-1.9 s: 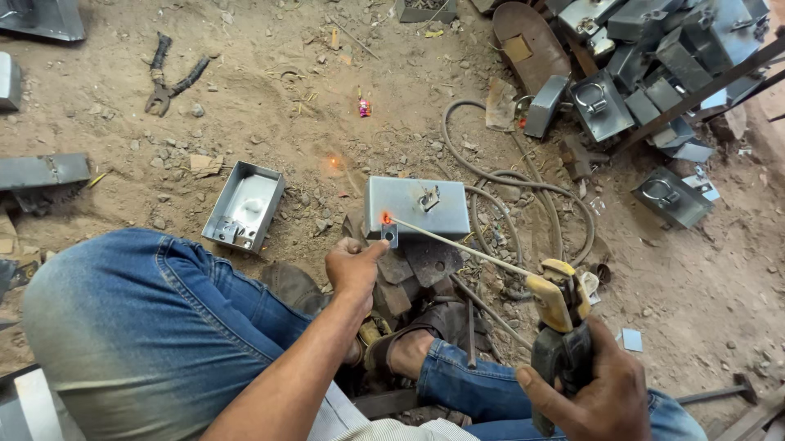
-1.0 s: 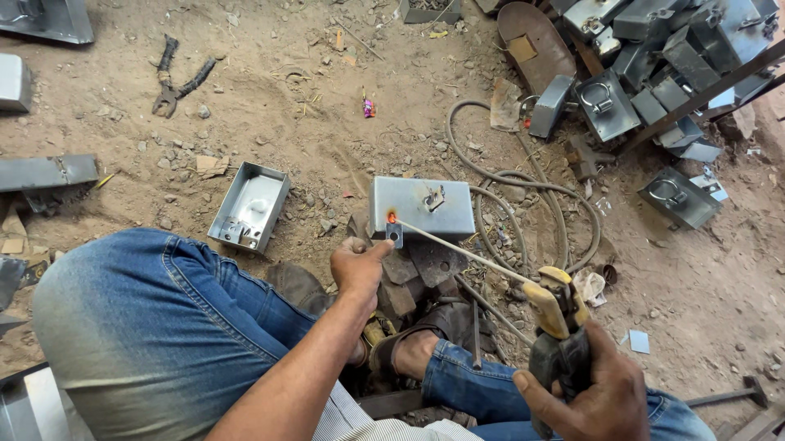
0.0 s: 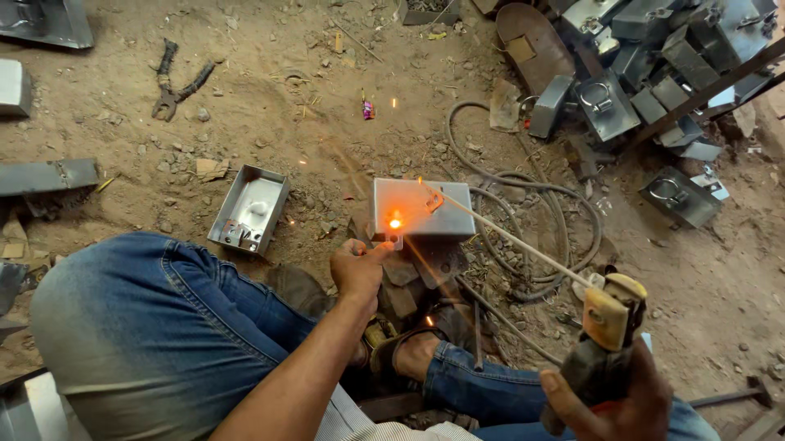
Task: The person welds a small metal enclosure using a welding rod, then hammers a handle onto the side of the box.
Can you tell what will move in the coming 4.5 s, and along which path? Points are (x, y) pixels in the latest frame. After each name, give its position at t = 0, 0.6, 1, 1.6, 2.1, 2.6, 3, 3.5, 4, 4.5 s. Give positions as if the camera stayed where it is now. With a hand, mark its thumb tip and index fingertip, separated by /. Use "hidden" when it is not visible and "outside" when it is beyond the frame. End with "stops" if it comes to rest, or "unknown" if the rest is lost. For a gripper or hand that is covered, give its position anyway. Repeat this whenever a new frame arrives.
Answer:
yellow and black electrode holder with welding rod: (604, 347) (558, 392) (552, 377) (551, 379) (552, 379) (532, 393) (587, 366) (549, 396) (545, 396) (542, 394)
left hand: (390, 241)/(366, 251) (431, 284)/(420, 298) outside/(508, 418) (514, 439)/(502, 417) (514, 437)/(499, 418) outside/(511, 414) outside/(510, 418) outside/(507, 437) outside/(495, 428) outside/(501, 434)
right hand: (548, 373)/(582, 327) (516, 404)/(564, 360) (508, 400)/(548, 350) (508, 405)/(557, 361) (506, 410)/(548, 363) (536, 394)/(550, 365) (554, 384)/(560, 361) (502, 411)/(553, 364) stops

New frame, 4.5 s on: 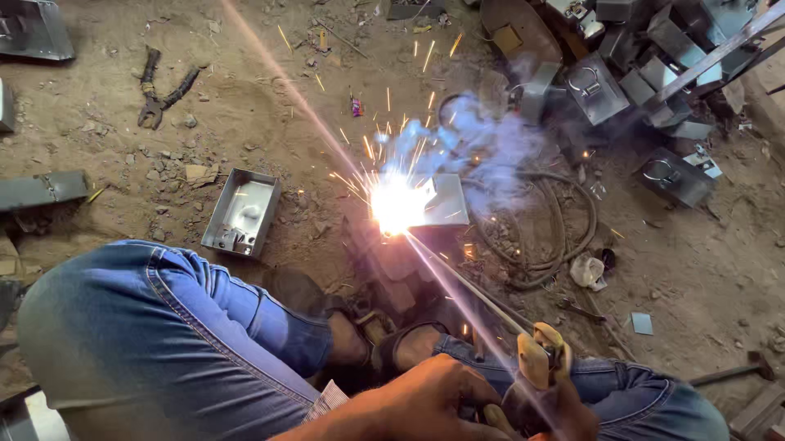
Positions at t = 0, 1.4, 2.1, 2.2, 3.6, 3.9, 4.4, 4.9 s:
yellow and black electrode holder with welding rod: (536, 385) (517, 383) (511, 384) (511, 386) (526, 377) (523, 373) (620, 306) (587, 305)
left hand: outside/(495, 429) (502, 438)/(517, 401) (496, 436)/(521, 392) (500, 434)/(524, 393) (507, 427)/(490, 420) (506, 428)/(496, 417) (445, 361)/(462, 344) (397, 316)/(423, 263)
right hand: (502, 403)/(542, 353) (508, 390)/(525, 347) (500, 401)/(501, 356) (505, 397)/(504, 356) (501, 389)/(534, 340) (501, 386)/(528, 339) (574, 318)/(596, 304) (549, 308)/(569, 305)

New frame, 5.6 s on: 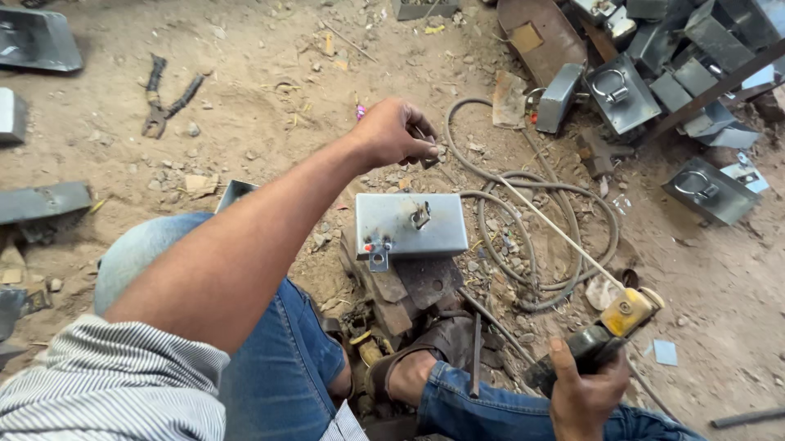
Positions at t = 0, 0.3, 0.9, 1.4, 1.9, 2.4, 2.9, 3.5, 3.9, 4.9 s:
yellow and black electrode holder with welding rod: (597, 337) (589, 341) (588, 344) (585, 347) (581, 345) (583, 346) (584, 346) (585, 349) (595, 357) (592, 380)
small metal tab with a hole: (430, 159) (435, 178) (435, 190) (436, 200) (440, 180) (446, 167) (451, 179) (447, 200) (450, 202) (451, 206)
left hand: (434, 150)/(434, 143) (441, 169)/(443, 168) (437, 185)/(439, 182) (435, 192)/(442, 188) (452, 164)/(453, 163) (450, 165)/(446, 167) (454, 171)/(459, 170) (446, 191)/(458, 187) (444, 195)/(449, 179) (443, 197)/(452, 174)
right hand: (558, 344)/(583, 340) (547, 346)/(576, 342) (546, 348)/(573, 347) (540, 353)/(570, 352) (537, 352)/(565, 351) (537, 351)/(565, 354) (540, 353)/(568, 352) (541, 354)/(569, 353) (546, 363)/(574, 360) (539, 396)/(581, 376)

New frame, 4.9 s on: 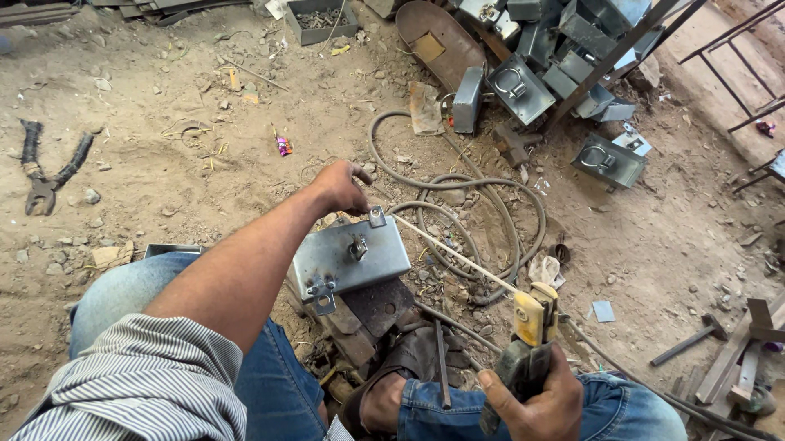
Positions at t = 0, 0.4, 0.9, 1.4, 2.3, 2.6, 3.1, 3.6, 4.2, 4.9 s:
yellow and black electrode holder with welding rod: (527, 347) (524, 348) (515, 349) (513, 347) (510, 346) (512, 348) (510, 348) (536, 345) (530, 351) (515, 335)
left hand: (366, 210)/(371, 186) (365, 211)/(368, 174) (368, 211)/(370, 173) (366, 210)/(368, 173) (362, 204)/(365, 167) (360, 193)/(368, 163) (367, 200)/(369, 174) (374, 210)/(381, 199) (376, 212)/(382, 203) (490, 414)/(475, 350)
right hand: (487, 376)/(519, 346) (481, 376)/(516, 342) (476, 376)/(510, 341) (470, 371)/(504, 345) (468, 373)/(503, 347) (475, 379)/(504, 346) (471, 380)/(487, 354) (491, 366)/(524, 343) (488, 370)/(523, 345) (477, 367)/(516, 342)

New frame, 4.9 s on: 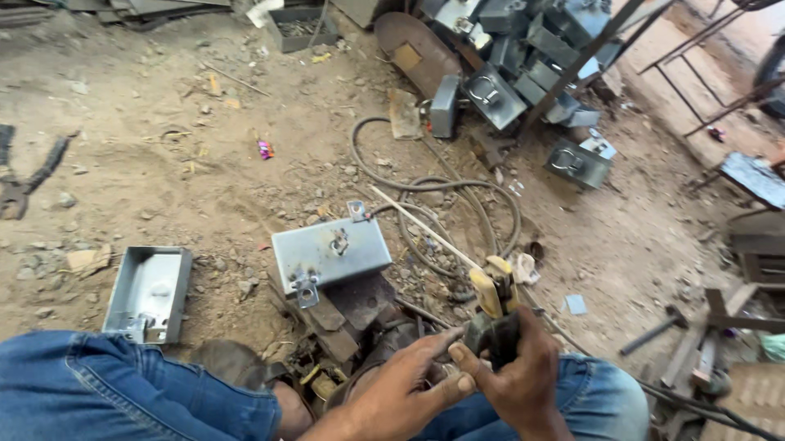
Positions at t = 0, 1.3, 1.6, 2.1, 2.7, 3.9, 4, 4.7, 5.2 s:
yellow and black electrode holder with welding rod: (493, 316) (458, 343) stops
left hand: (470, 387)/(456, 331) (483, 392)/(486, 351) (481, 394)/(479, 355) (480, 397)/(471, 388) (480, 393)/(482, 345) (484, 395)/(482, 362) (483, 395)/(485, 356) (483, 399)/(475, 364) (482, 396)/(472, 358)
right hand: (458, 347)/(495, 323) (448, 368)/(470, 332) (429, 376)/(467, 339) (440, 371)/(459, 331) (437, 370)/(463, 339) (442, 369)/(471, 334) (442, 370)/(469, 338) (439, 371)/(464, 339) (438, 372)/(457, 338)

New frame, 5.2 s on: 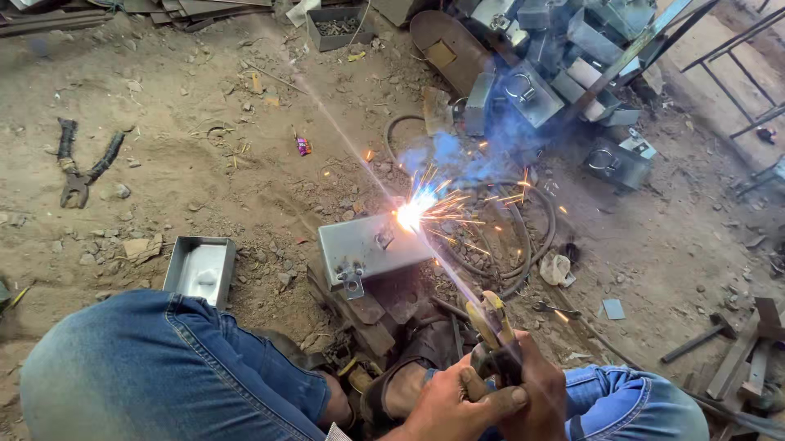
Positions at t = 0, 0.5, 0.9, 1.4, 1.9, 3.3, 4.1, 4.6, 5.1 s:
yellow and black electrode holder with welding rod: (493, 342) (498, 343) (492, 341) (490, 340) (510, 345) (541, 334) (534, 293) (509, 295) (517, 289)
left hand: (516, 396)/(504, 358) (519, 398)/(505, 359) (516, 400)/(479, 417) (515, 394)/(474, 400) (526, 404)/(504, 354) (529, 401)/(512, 354) (515, 426)/(513, 397) (389, 286)/(392, 243) (299, 190)/(300, 204)
right hand: (471, 370)/(490, 337) (472, 368)/(502, 344) (468, 368)/(491, 339) (472, 367)/(497, 338) (476, 362)/(507, 337) (511, 350)/(526, 328) (534, 271)/(525, 277) (524, 260)/(526, 267) (454, 232)/(455, 217)

